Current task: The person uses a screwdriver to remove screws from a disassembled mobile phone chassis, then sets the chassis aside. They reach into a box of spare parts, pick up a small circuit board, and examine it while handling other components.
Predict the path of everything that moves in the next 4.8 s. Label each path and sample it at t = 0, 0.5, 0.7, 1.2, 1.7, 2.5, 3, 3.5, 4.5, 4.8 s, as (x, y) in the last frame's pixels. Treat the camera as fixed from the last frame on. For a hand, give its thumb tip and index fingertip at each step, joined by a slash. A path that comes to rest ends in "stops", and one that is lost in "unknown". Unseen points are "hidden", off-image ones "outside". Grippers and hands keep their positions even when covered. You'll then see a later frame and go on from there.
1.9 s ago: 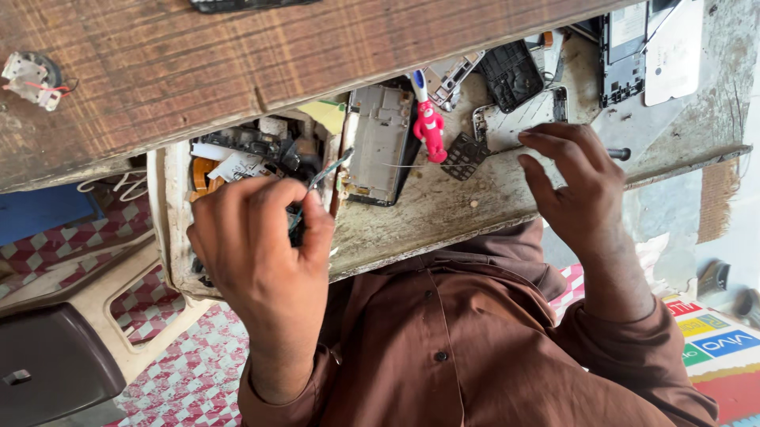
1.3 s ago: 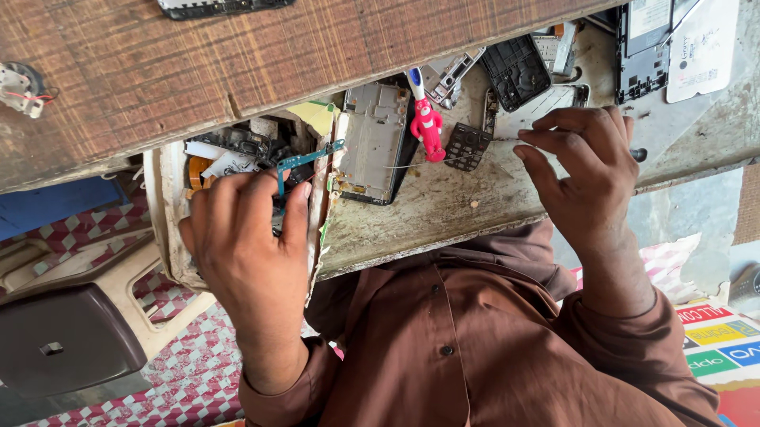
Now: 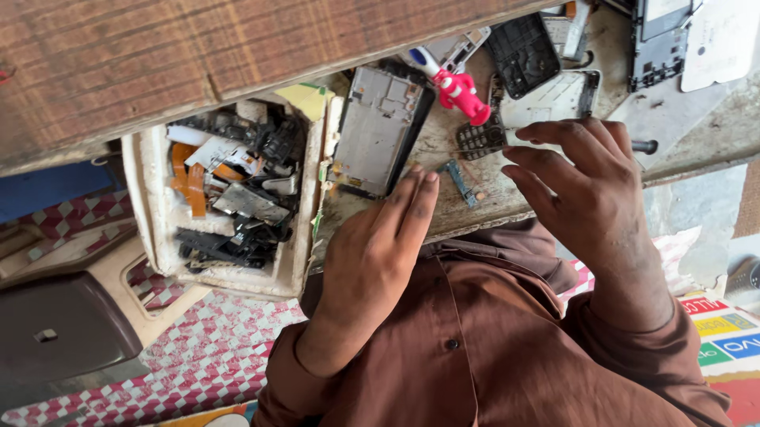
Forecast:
bunch of metal plates and phone parts: (249, 205) (249, 205) (249, 205) (267, 189) (296, 172) (288, 166) (311, 167) (315, 140) (344, 185) (360, 180)
left hand: (411, 215)/(427, 170) (242, 266)/(196, 251) (247, 249)/(189, 230) (250, 241)/(156, 209) (259, 232)/(158, 190) (207, 224)/(136, 195) (255, 221)/(169, 180) (234, 219)/(188, 190) (278, 242)/(242, 218) (305, 219)/(281, 184)
right hand: (508, 164)/(516, 152) (337, 221)/(320, 202) (228, 229)/(159, 159) (226, 207)/(214, 189) (250, 189)/(257, 162) (269, 173)/(266, 162) (258, 207)/(248, 147) (266, 163)/(248, 146) (316, 234)/(300, 180) (341, 203)/(331, 159)

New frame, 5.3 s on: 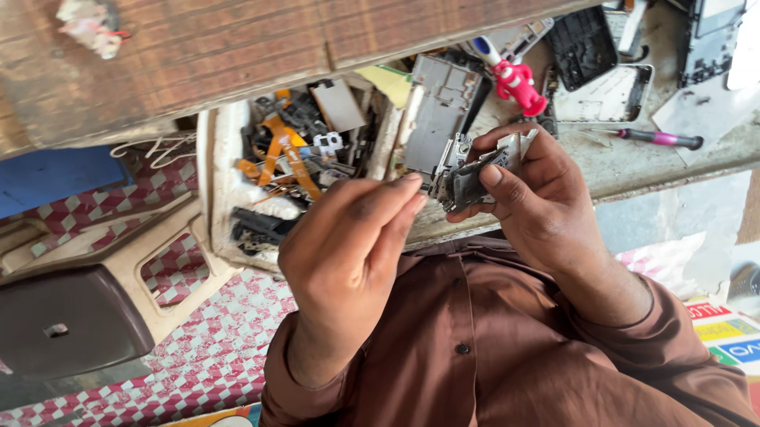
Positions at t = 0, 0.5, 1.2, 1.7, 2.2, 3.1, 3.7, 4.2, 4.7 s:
bunch of metal plates and phone parts: (480, 173) (514, 179) (546, 151) (552, 152) (547, 158) (556, 155) (552, 159) (512, 178) (531, 178)
small black phone board: hidden hidden hidden hidden hidden hidden (300, 145) (496, 184) (528, 177)
left hand: (420, 194)/(409, 175) (421, 192)/(411, 177) (477, 201)/(471, 184) (310, 189)/(255, 157) (326, 176)/(288, 151) (312, 161)/(294, 144) (286, 163)/(252, 147) (476, 197)/(462, 175) (530, 175)/(511, 154)
right hand: (492, 170)/(482, 142) (526, 178)/(516, 154) (559, 154)/(557, 135) (566, 156)/(572, 143) (561, 163)/(566, 151) (565, 160)/(567, 147) (565, 159)/(567, 150) (535, 174)/(512, 156) (516, 195)/(519, 164)

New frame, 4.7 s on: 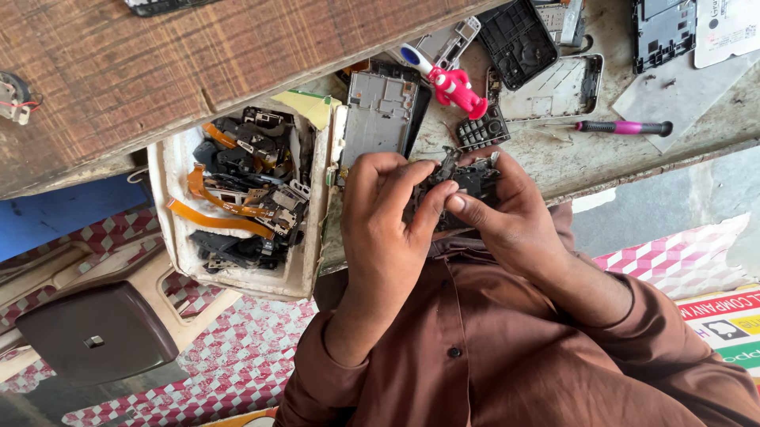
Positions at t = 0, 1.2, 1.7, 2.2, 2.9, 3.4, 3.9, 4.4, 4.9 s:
bunch of metal plates and phone parts: (463, 185) (462, 176) (456, 179) (468, 183) (487, 170) (500, 176) (493, 186) (490, 181) outside
small black phone board: (461, 184) (512, 155) (511, 153) (511, 157) hidden hidden hidden hidden hidden
dark part with grey ribbon cable: hidden hidden (242, 167) (254, 251) (484, 159) (504, 162) (501, 171) (502, 165) (485, 123)
left hand: (451, 184)/(428, 165) (254, 167)/(217, 100) (233, 174)/(224, 169) (295, 242)/(278, 225) (486, 176)/(451, 150) (509, 183)/(478, 138) (416, 244)/(397, 200) (281, 168)/(235, 121) (290, 195)/(255, 138)
right hand: (457, 201)/(462, 169) (504, 169)/(512, 144) (500, 170)/(504, 141) (494, 166)/(506, 143) (484, 187)/(484, 137) (487, 208)/(493, 147) (501, 197)/(511, 145) (506, 195)/(522, 143) (594, 61)/(646, 25)

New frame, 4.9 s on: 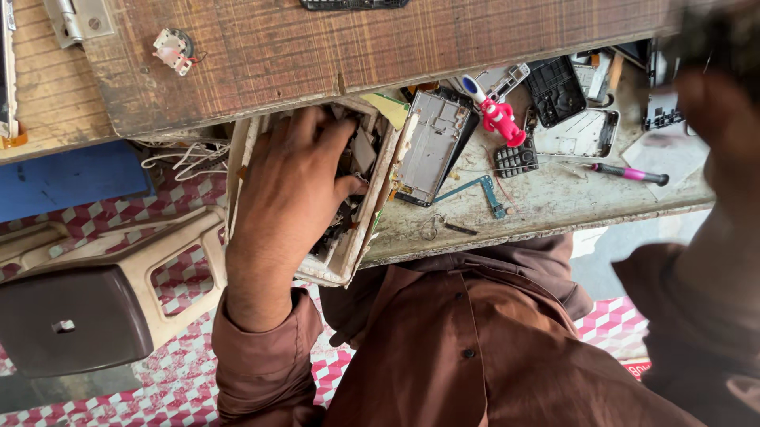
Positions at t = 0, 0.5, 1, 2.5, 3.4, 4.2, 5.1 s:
bunch of metal plates and phone parts: (712, 42) (617, 24) (545, 12) hidden (537, 1) stops
dark part with grey ribbon cable: (556, 137) (555, 85) (553, 22) hidden (543, 12) stops
black part with white ribbon: hidden hidden hidden (290, 182) hidden (453, 15) (453, 15)
left hand: (358, 183)/(342, 127) (343, 165)/(342, 149) (341, 168)/(343, 144) (245, 164)/(231, 150) (444, 68)/outside (312, 144)/(309, 127) (315, 145)/(329, 137)
right hand: (637, 106)/(682, 83) (619, 5)/(627, 9) (585, 36)/(597, 27) (584, 112)/(583, 110) (714, 69)/(714, 52) (484, 206)/(475, 204) (457, 203)/(455, 204)

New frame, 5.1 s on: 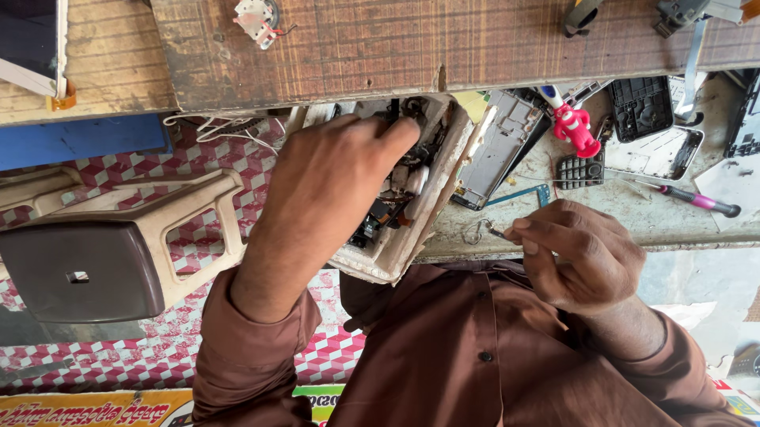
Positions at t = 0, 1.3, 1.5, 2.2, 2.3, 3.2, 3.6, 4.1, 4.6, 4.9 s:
black flex cable assembly with yellow tab: hidden (295, 194) (300, 200) (292, 220) (287, 221) (299, 204) (305, 212) (318, 218) (281, 215) (292, 207)
bunch of orange and black flex cables: hidden (348, 158) (348, 158) (348, 158) (348, 158) (348, 158) (347, 164) (349, 168) (357, 171) (352, 167)
left hand: (377, 135)/(393, 127) (298, 199)/(263, 186) (297, 209)/(260, 196) (293, 224)/(253, 207) (287, 228)/(250, 209) (301, 208)/(269, 193) (307, 218)/(272, 199) (317, 225)/(282, 206) (282, 221)/(246, 210) (294, 213)/(254, 200)
right hand: (532, 220)/(533, 223) (390, 164)/(368, 126) (386, 164)/(351, 126) (356, 166)/(350, 156) (375, 157)/(360, 143) (374, 160)/(340, 131) (383, 165)/(337, 125) (379, 168)/(352, 146) (384, 204)/(349, 151) (372, 190)/(347, 159)

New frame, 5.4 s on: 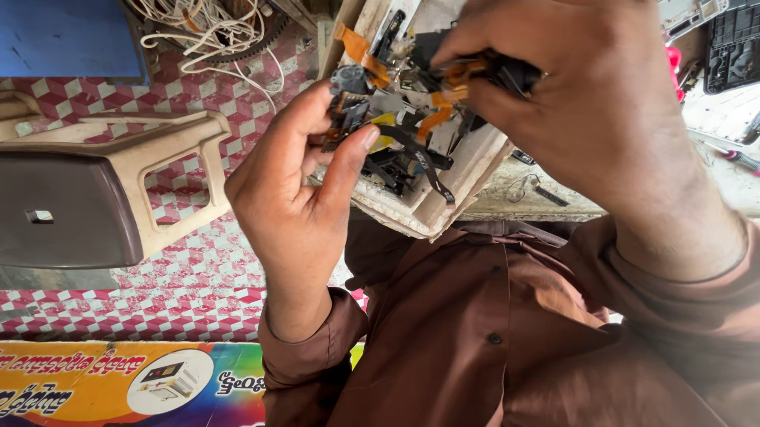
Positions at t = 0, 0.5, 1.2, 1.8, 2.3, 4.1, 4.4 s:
black flex cable assembly with yellow tab: (370, 119) (452, 106) (455, 100) (431, 124) (420, 125) hidden hidden
bunch of orange and black flex cables: (469, 77) (519, 68) (516, 69) (537, 76) (516, 76) outside outside
left hand: (365, 128)/(327, 96) (438, 123)/(411, 67) (436, 123)/(399, 62) (415, 130)/(394, 88) (412, 140)/(390, 103) unknown
right hand: (474, 84)/(461, 61) (488, 95)/(522, 46) (507, 100)/(554, 46) (545, 94)/(601, 64) (530, 101)/(583, 71) unknown

